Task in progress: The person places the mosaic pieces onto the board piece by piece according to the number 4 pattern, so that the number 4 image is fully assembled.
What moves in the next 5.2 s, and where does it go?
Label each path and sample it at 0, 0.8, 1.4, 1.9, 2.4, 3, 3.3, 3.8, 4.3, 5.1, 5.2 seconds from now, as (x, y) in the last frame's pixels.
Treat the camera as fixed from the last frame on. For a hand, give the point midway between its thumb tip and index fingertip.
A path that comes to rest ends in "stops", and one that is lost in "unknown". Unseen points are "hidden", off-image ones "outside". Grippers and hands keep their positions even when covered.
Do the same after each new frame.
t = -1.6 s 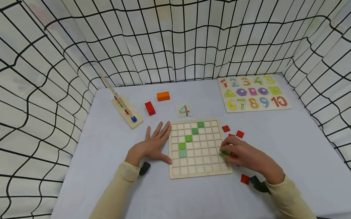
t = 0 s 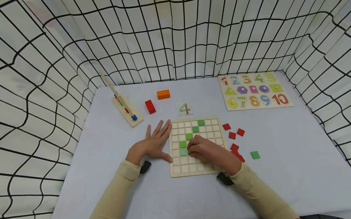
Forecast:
green square mosaic tile: (255, 155) (255, 155) (255, 155) (255, 155) (255, 155) (255, 156) (249, 153) (232, 148) (218, 148) (198, 151) (198, 151)
right hand: (183, 155) (195, 153) (212, 154) (230, 153) (243, 157) (244, 159) (240, 156) (224, 151) (211, 150) (192, 153) (192, 154)

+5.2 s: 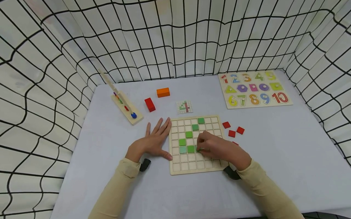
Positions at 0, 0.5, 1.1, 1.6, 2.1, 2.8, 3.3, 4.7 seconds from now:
red square mosaic tile: (227, 125) (227, 125) (227, 125) (226, 125) (225, 126) (215, 127) (202, 127) (202, 127)
right hand: (192, 152) (195, 150) (204, 141) (217, 131) (219, 129) (209, 130) (194, 129) (209, 130)

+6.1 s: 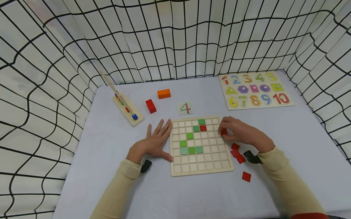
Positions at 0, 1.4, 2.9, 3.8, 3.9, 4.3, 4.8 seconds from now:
red square mosaic tile: (224, 131) (204, 135) stops
red square mosaic tile: (235, 147) hidden (236, 146) (213, 141) (210, 141) (204, 142) (204, 142)
right hand: (215, 136) (197, 138) (227, 148) (204, 144) (202, 144) (195, 144) (197, 144)

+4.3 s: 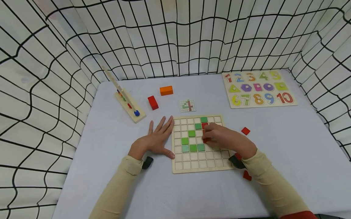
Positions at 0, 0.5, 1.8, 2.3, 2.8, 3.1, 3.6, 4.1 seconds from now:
red square mosaic tile: (246, 131) (246, 131) (246, 131) (246, 132) (235, 135) (225, 141) (208, 147) (209, 146)
right hand: (197, 142) (199, 142) (233, 135) (234, 136) (225, 139) (216, 144) (201, 149) (205, 151)

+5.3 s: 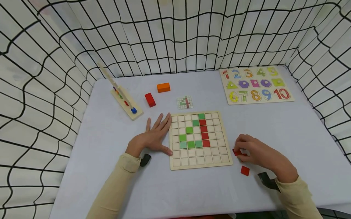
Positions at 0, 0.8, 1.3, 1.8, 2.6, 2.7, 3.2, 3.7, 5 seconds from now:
red square mosaic tile: (237, 152) (227, 148) (212, 151) (207, 152) stops
red square mosaic tile: (243, 158) (243, 158) (243, 158) (243, 158) (243, 158) (243, 158) (243, 158) (243, 158) (212, 159)
right hand: (229, 156) (220, 153) (206, 154) (200, 155) (219, 155) (221, 155) (232, 158) (235, 161) (205, 162)

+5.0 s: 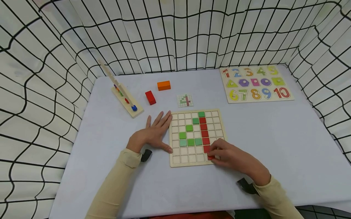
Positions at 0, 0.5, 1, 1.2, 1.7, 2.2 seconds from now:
red square mosaic tile: (244, 168) (244, 168) (244, 168) (244, 168) (243, 167) (237, 159)
right hand: (204, 160) (203, 161) (225, 166) (233, 173) (234, 171) (228, 164)

